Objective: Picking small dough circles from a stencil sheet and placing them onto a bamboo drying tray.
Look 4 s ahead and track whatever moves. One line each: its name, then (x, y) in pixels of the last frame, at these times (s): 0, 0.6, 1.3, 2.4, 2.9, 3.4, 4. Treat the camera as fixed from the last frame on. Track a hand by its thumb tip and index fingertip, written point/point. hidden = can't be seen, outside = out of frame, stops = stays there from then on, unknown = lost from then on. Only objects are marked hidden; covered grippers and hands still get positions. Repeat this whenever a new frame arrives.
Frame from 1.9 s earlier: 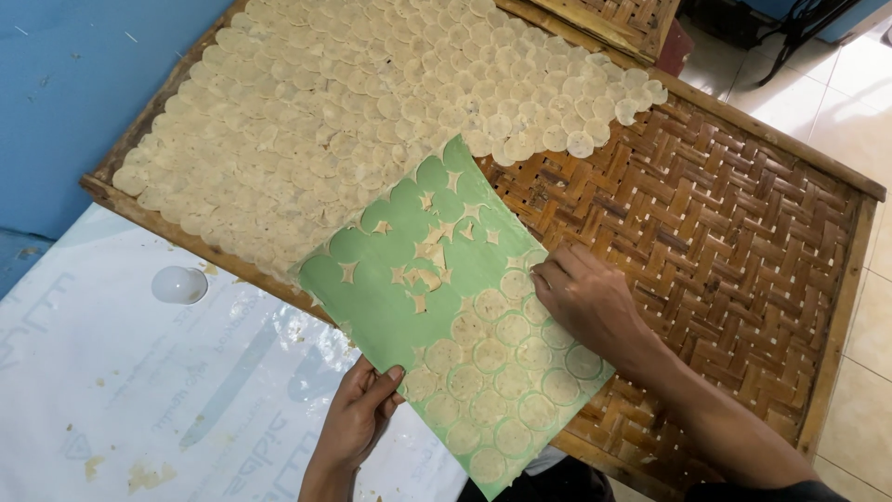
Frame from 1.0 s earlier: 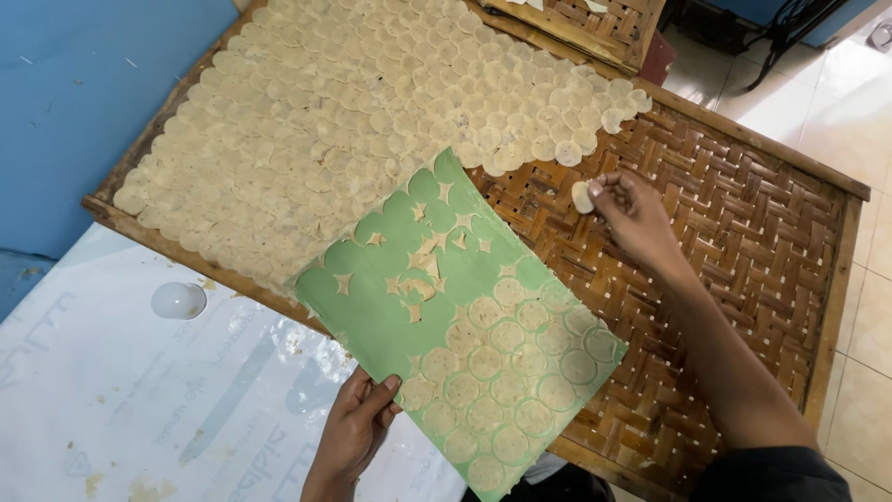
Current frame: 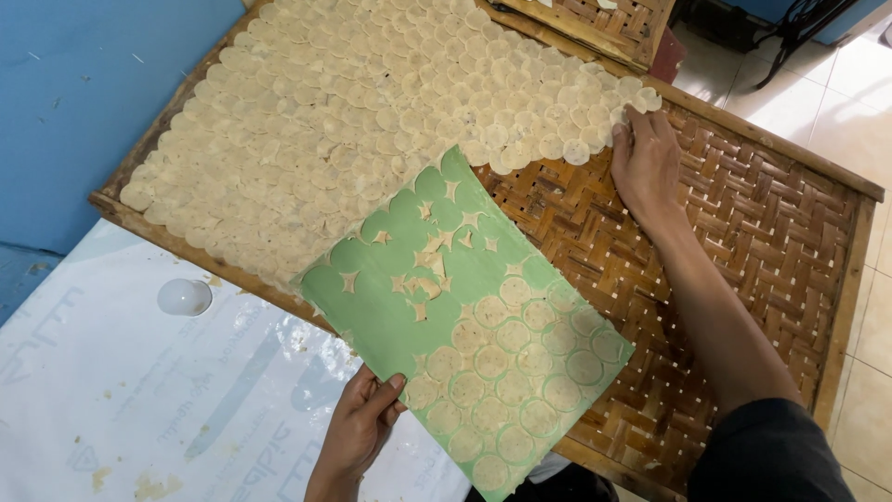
green stencil sheet: (461, 323) (462, 323) (460, 324) (458, 323) (458, 323) (462, 323) (478, 284)
dough circle: (514, 291) (516, 292) (559, 236) (671, 107) (669, 110) (688, 93) (688, 93)
dough circle: (489, 311) (489, 311) (489, 311) (489, 311) (489, 311) (490, 314) (545, 252)
left hand: (401, 378)/(408, 356) (402, 378)/(410, 360) (401, 379)/(410, 353) (396, 378)/(401, 363) (399, 378)/(404, 353) (401, 382)/(411, 358) (422, 344)/(420, 307)
right hand: (621, 128)/(628, 108) (522, 300)/(526, 286) (576, 240)/(573, 234) (682, 105)/(682, 102) (681, 100)/(709, 86) (498, 316)/(488, 298) (561, 252)/(559, 237)

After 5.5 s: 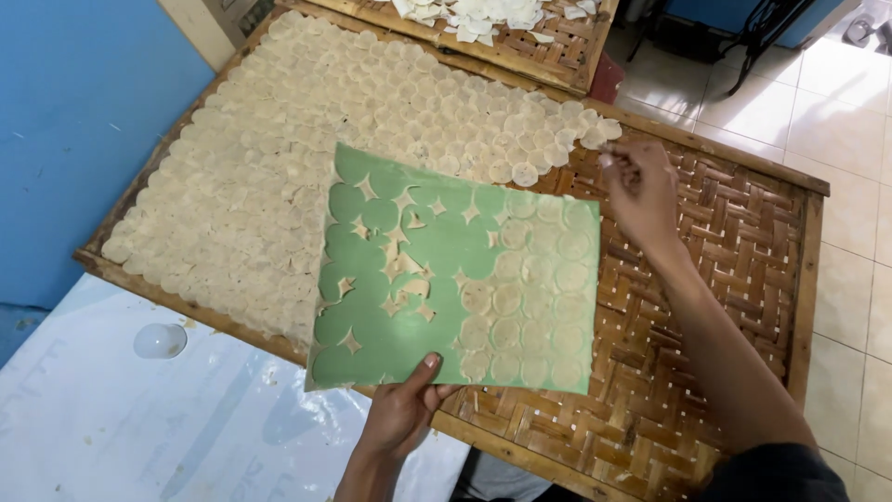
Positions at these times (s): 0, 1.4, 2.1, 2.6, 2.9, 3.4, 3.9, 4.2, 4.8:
dough circle: (478, 262) (551, 232) (586, 153) (586, 157) (586, 157) (586, 157) (586, 157) (586, 157) hidden
dough circle: (538, 268) (538, 268) (538, 268) (538, 268) (538, 268) (533, 286) (536, 286) (551, 276) (576, 170)
left hand: (433, 360)/(440, 367) (436, 396)/(447, 400) (441, 372)/(445, 382) (443, 369)/(443, 390) (442, 373)/(444, 380) (445, 375)/(437, 400) (443, 373)/(447, 387) (443, 371)/(435, 393) (442, 370)/(453, 377)
right hand: (605, 159)/(606, 149) (564, 223)/(562, 213) (593, 147)/(595, 146) (557, 238)/(553, 230) (547, 297)/(519, 283) (542, 291)/(537, 280) (544, 290)/(541, 277) (569, 270)/(559, 262) (587, 164)/(586, 155)

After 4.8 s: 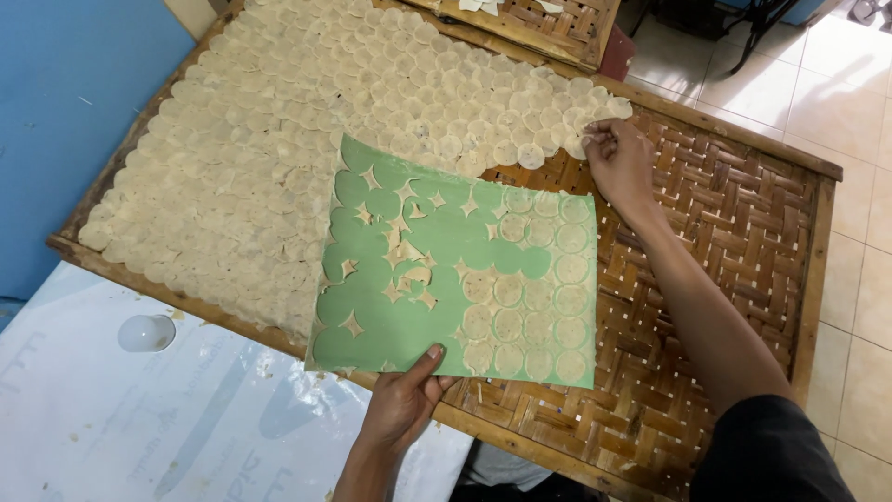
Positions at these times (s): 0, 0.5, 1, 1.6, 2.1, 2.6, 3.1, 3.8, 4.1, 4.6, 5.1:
dough circle: (509, 290) (509, 290) (509, 290) (509, 290) (509, 290) (509, 290) (509, 299) (557, 199) (563, 166) stops
left hand: (437, 350)/(448, 358) (437, 350)/(439, 356) (438, 353)/(433, 383) (440, 353)/(424, 398) (441, 354)/(425, 400) (441, 354)/(427, 397) (441, 356)/(427, 395) (440, 353)/(448, 349) (440, 353)/(442, 371) (440, 351)/(417, 394) (443, 350)/(449, 337)
right hand: (588, 141)/(587, 132) (593, 139)/(589, 128) (528, 295)/(518, 269) (525, 293)/(521, 277) (536, 274)/(545, 269) (535, 277)/(547, 273) (516, 300)/(521, 293) (565, 191)/(569, 186) (568, 160)/(577, 146) (536, 236)/(531, 230) (502, 290)/(500, 274)

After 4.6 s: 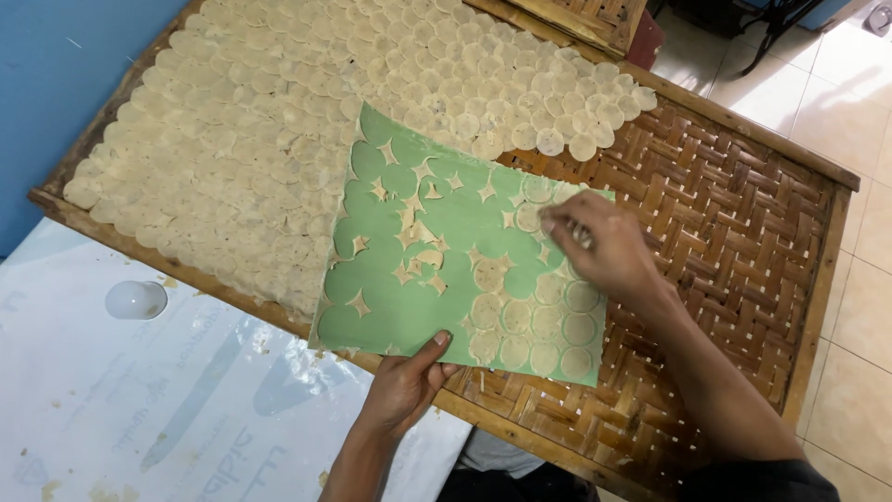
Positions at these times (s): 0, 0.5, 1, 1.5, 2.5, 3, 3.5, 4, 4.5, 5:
star-shaped dough scrap: (475, 255) (475, 255) (479, 254) (483, 215) (487, 204) stops
dough circle: (488, 275) (488, 275) (488, 275) (488, 275) (485, 276) (514, 244) (563, 163) stops
dough circle: (486, 310) (486, 310) (486, 310) (486, 310) (486, 310) (486, 310) (486, 310) (486, 310) (485, 314) (497, 285)
left hand: (445, 336)/(420, 379) (448, 335)/(454, 322) (449, 338)/(419, 379) (446, 336)/(425, 380) (447, 332)/(419, 380) (445, 336)/(448, 312) (446, 336)/(449, 317) (448, 335)/(424, 383) (451, 336)/(423, 386) (451, 336)/(430, 381)
right hand: (549, 223)/(544, 217) (512, 277)/(511, 261) (486, 256)/(486, 250) (484, 218)/(484, 206) (497, 277)/(491, 261) (530, 244)/(529, 234) (571, 155)/(575, 149) (538, 229)/(530, 217) (489, 310)/(493, 304) (509, 283)/(503, 269)

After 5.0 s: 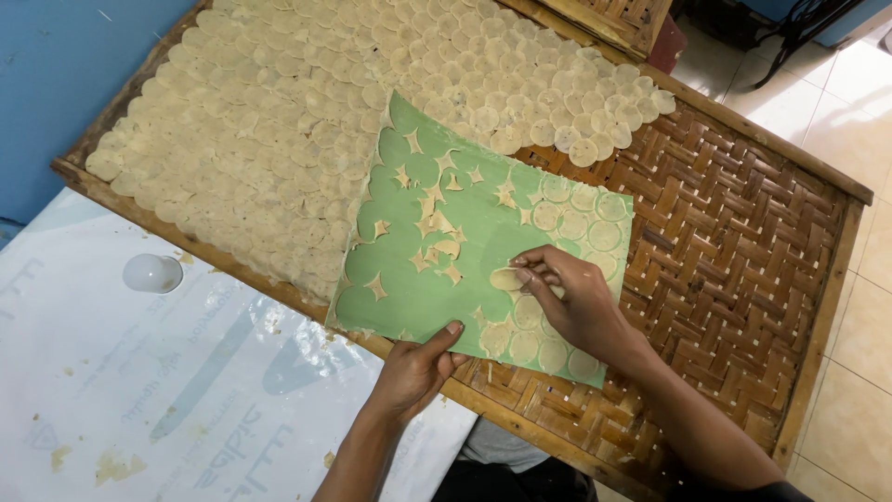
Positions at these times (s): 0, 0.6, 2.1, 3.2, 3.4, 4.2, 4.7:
green stencil sheet: (486, 250) (486, 253) (487, 251) (464, 286) (459, 305) stops
dough circle: (509, 279) (556, 169) (554, 157) hidden hidden hidden hidden
dough circle: (546, 216) (546, 216) (544, 214) (532, 154) stops
left hand: (459, 327)/(436, 370) (457, 328)/(461, 302) (459, 326)/(433, 377) (439, 363)/(427, 403) (431, 382)/(421, 418) (431, 383)/(436, 354) (428, 380)/(446, 379)
right hand: (521, 277)/(515, 262) (559, 160)/(563, 152) (548, 221)/(552, 218) (533, 144)/(538, 139) (533, 137)/(535, 131) (540, 139)/(545, 126) (524, 184)/(527, 163)

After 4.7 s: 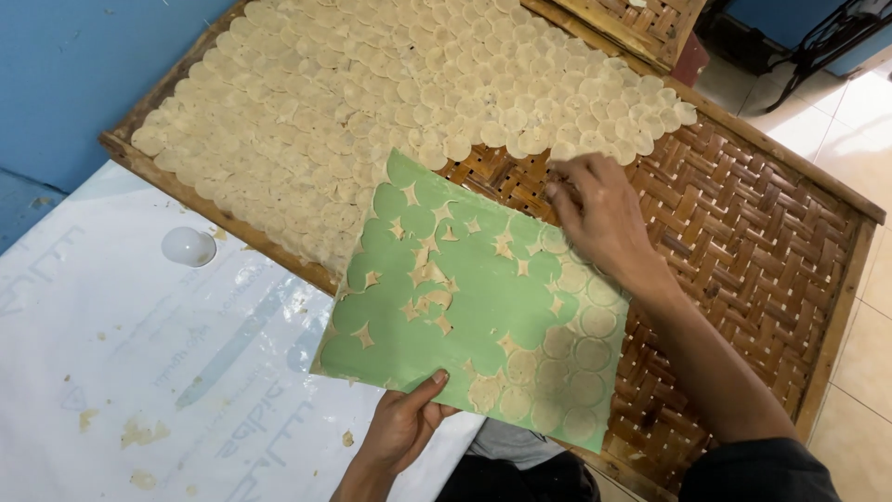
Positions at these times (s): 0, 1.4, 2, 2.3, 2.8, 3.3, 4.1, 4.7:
green stencil sheet: (479, 305) (470, 302) (472, 299) (471, 299) (466, 297) (467, 297) (452, 295) (453, 295)
dough circle: (553, 241) (543, 189) (543, 164) (544, 163) (547, 164) (547, 164) (547, 164) hidden
dough circle: (602, 290) (602, 290) (602, 290) (602, 290) (602, 290) (602, 290) (582, 251) (519, 167)
left hand: (446, 374)/(462, 375) (439, 375)/(454, 372) (440, 374)/(453, 371) (440, 374)/(449, 357) (435, 378)/(440, 396) (436, 411)/(434, 378) (438, 410)/(429, 377) (424, 371)/(416, 334)
right hand: (552, 188)/(555, 168) (551, 177)/(556, 180) (551, 151)/(557, 147) (566, 162)/(550, 144) (589, 242)/(589, 239) (599, 273)/(600, 265) (589, 252)/(589, 244) (525, 158)/(522, 142)

